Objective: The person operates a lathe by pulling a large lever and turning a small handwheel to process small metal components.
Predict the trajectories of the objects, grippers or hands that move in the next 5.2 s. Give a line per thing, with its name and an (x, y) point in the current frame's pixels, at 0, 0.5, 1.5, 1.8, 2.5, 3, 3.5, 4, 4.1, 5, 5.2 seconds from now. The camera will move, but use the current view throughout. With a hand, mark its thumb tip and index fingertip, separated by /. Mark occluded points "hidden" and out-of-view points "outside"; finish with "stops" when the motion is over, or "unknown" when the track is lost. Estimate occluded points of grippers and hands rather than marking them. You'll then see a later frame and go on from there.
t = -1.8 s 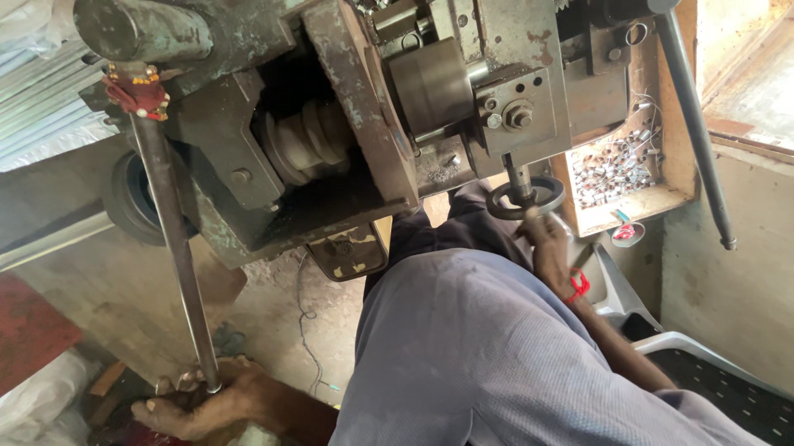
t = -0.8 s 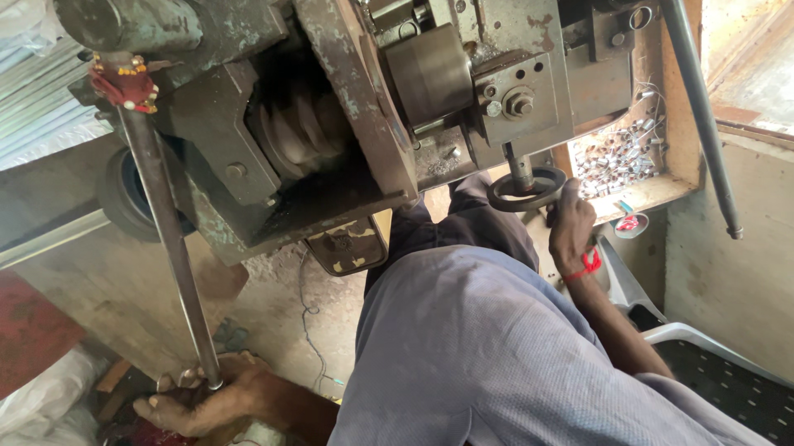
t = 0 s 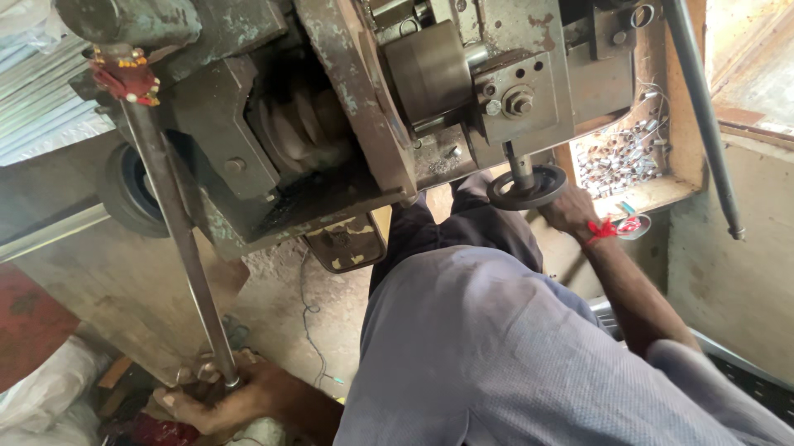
left hand: (211, 360)/(174, 397) (154, 404)/(130, 391) (154, 404)/(135, 391) (151, 404)/(131, 393) (185, 377)/(154, 385) (158, 405)/(146, 383) (146, 397)/(148, 376) (183, 378)/(148, 385) (153, 404)/(144, 379) (182, 358)/(154, 384) (190, 353)/(164, 399)
right hand: (532, 194)/(523, 184) (533, 187)/(527, 182) (594, 179)/(558, 209) (591, 174)/(557, 209) (502, 208)/(499, 195) (541, 205)/(526, 216) (556, 188)/(531, 212) (587, 183)/(548, 212) (588, 182)/(550, 211) (537, 214)/(527, 216) (497, 199)/(492, 190)

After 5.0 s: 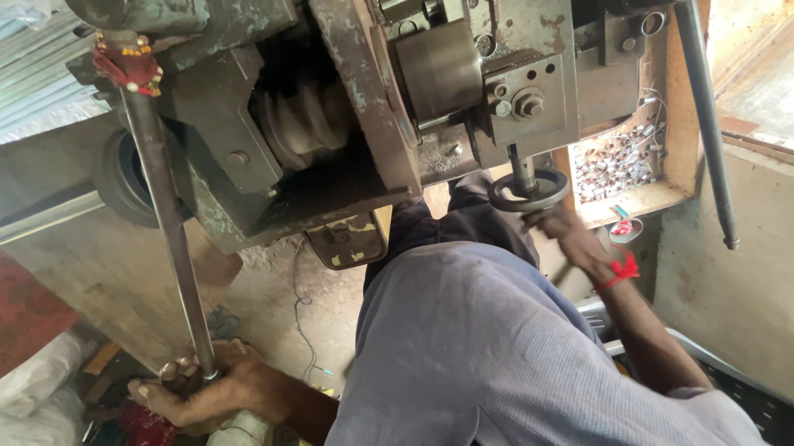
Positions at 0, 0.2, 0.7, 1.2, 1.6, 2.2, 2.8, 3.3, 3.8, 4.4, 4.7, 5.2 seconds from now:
small black handwheel: (527, 190) (525, 188) (530, 191) (527, 190) (527, 188) (532, 190) (537, 190) (535, 192) (544, 192) (541, 195) stops
left hand: (180, 358)/(151, 385) (189, 354)/(162, 402) (177, 372)/(146, 395) (139, 404)/(134, 380) (144, 401)/(135, 379) (151, 403)/(132, 384) (196, 377)/(165, 388) (145, 407)/(133, 390) (154, 411)/(137, 389) (154, 410)/(141, 384) (151, 406)/(139, 383) (143, 411)/(137, 380)
right hand: (540, 218)/(530, 220) (499, 202)/(495, 193) (546, 202)/(535, 203) (572, 189)/(539, 216) (590, 185)/(554, 215) (495, 204)/(496, 195) (531, 196)/(527, 188) (515, 195)/(505, 187) (579, 188)/(547, 214) (596, 185)/(560, 216) (517, 208)/(516, 221) (495, 221)/(499, 214)

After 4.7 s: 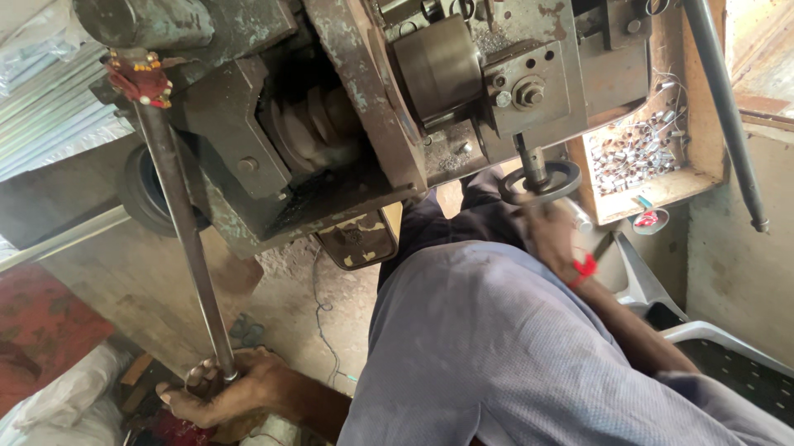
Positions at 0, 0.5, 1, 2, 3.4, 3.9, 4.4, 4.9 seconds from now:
long steel lever with red cloth: (189, 237) (187, 237) (191, 236) (188, 237) (181, 229) (100, 258) (98, 333) (131, 369)
small black handwheel: (540, 182) (536, 183) (537, 184) (531, 177) (527, 192) (516, 228) stops
left hand: (171, 403)/(160, 382) (163, 407)/(157, 378) (199, 357)/(164, 391) (170, 401)/(163, 378) (180, 392)/(180, 370) (182, 381)/(216, 351) (213, 390)/(224, 364) (244, 402)/(244, 381)
right hand: (524, 202)/(524, 216) (502, 216)/(507, 209) (524, 217)/(519, 210) (603, 170)/(565, 203) (505, 227)/(493, 221) (516, 139)/(512, 134) (480, 66)/(490, 50) (444, 85)/(447, 65)

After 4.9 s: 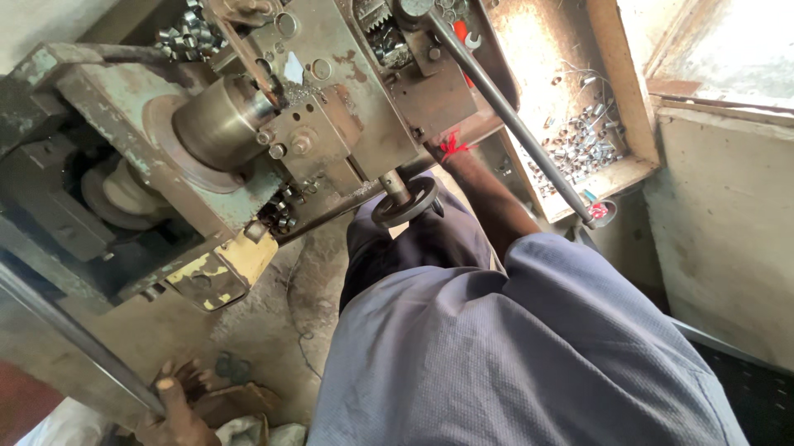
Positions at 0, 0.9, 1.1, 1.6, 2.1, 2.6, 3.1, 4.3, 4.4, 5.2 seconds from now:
long steel lever with red cloth: (50, 316) (154, 173) (164, 170) (172, 183) (174, 193) (180, 198) (176, 182) (165, 160) stops
short steel tube: hidden (490, 181) (516, 198) (511, 92) (493, 52) (459, 47) (468, 16) outside outside (449, 0)
left hand: (164, 377)/(170, 363) (214, 288)/(204, 276) (221, 291)/(208, 278) (228, 298)/(215, 286) (234, 300)/(220, 287) (241, 302)/(226, 289) (241, 296)/(227, 285) (231, 288)/(222, 280) stops
right hand: (421, 116)/(425, 100) (492, 192)/(499, 184) (521, 219)/(527, 216) (520, 128)/(534, 100) (501, 87)/(518, 58) (459, 46)/(468, 34) (479, 29)/(512, 3) (455, 13)/(492, 1) (456, 13)/(491, 1) (468, 8)/outside

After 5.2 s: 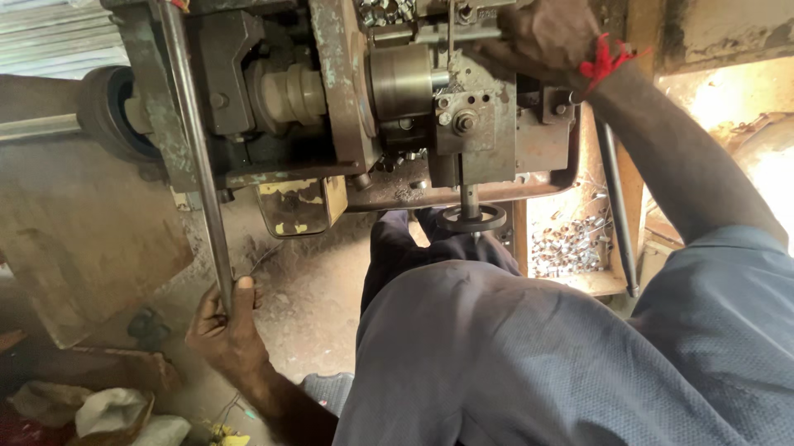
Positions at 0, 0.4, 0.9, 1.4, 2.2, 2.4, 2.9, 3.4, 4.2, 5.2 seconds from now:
long steel lever with red cloth: (200, 155) (199, 154) (184, 170) (170, 171) (156, 159) (153, 158) (166, 164) (159, 165) (150, 204) (142, 186)
dark grey feed lever: (614, 188) (614, 188) (614, 188) (614, 188) (628, 154) (627, 154) (613, 163) (618, 179) stops
short steel tube: (469, 35) (528, 100) (537, 194) hidden hidden hidden hidden hidden hidden hidden
left hand: (245, 282)/(234, 276) (217, 294)/(231, 291) (126, 358)/(152, 320) (81, 355)/(116, 330) (166, 293)/(112, 303) (163, 291)/(109, 301) (186, 304)/(126, 314) (68, 348)/(94, 320) (58, 357)/(48, 358) (35, 340)/(50, 321)
right hand: (486, 43)/(516, 35) (534, 128)/(563, 131) (525, 199)/(524, 213) (506, 217)/(501, 210) (652, 211)/(658, 213) (664, 217)/(662, 216) (637, 231)/(637, 228) (499, 244)/(508, 229) (455, 251)/(459, 250) (454, 244)/(454, 247)

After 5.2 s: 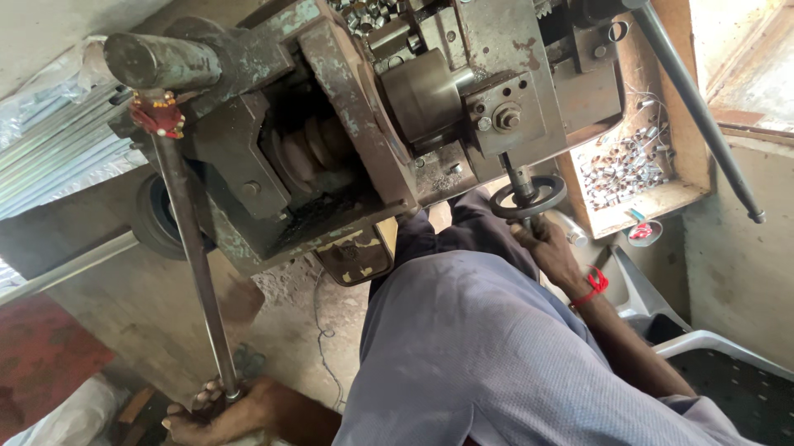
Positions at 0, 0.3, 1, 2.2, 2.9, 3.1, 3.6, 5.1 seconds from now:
left hand: (169, 431)/(172, 407) (165, 421)/(175, 398) (197, 398)/(165, 409) (176, 425)/(174, 398) (171, 426)/(171, 401) (197, 392)/(171, 405) (161, 429)/(166, 401) (168, 421)/(170, 401)
right hand: (513, 229)/(511, 229) (545, 216)/(544, 210) (523, 210)/(520, 233) (585, 193)/(556, 221) (540, 215)/(536, 204) (498, 215)/(488, 205) (507, 226)/(505, 212) (486, 218)/(491, 209)

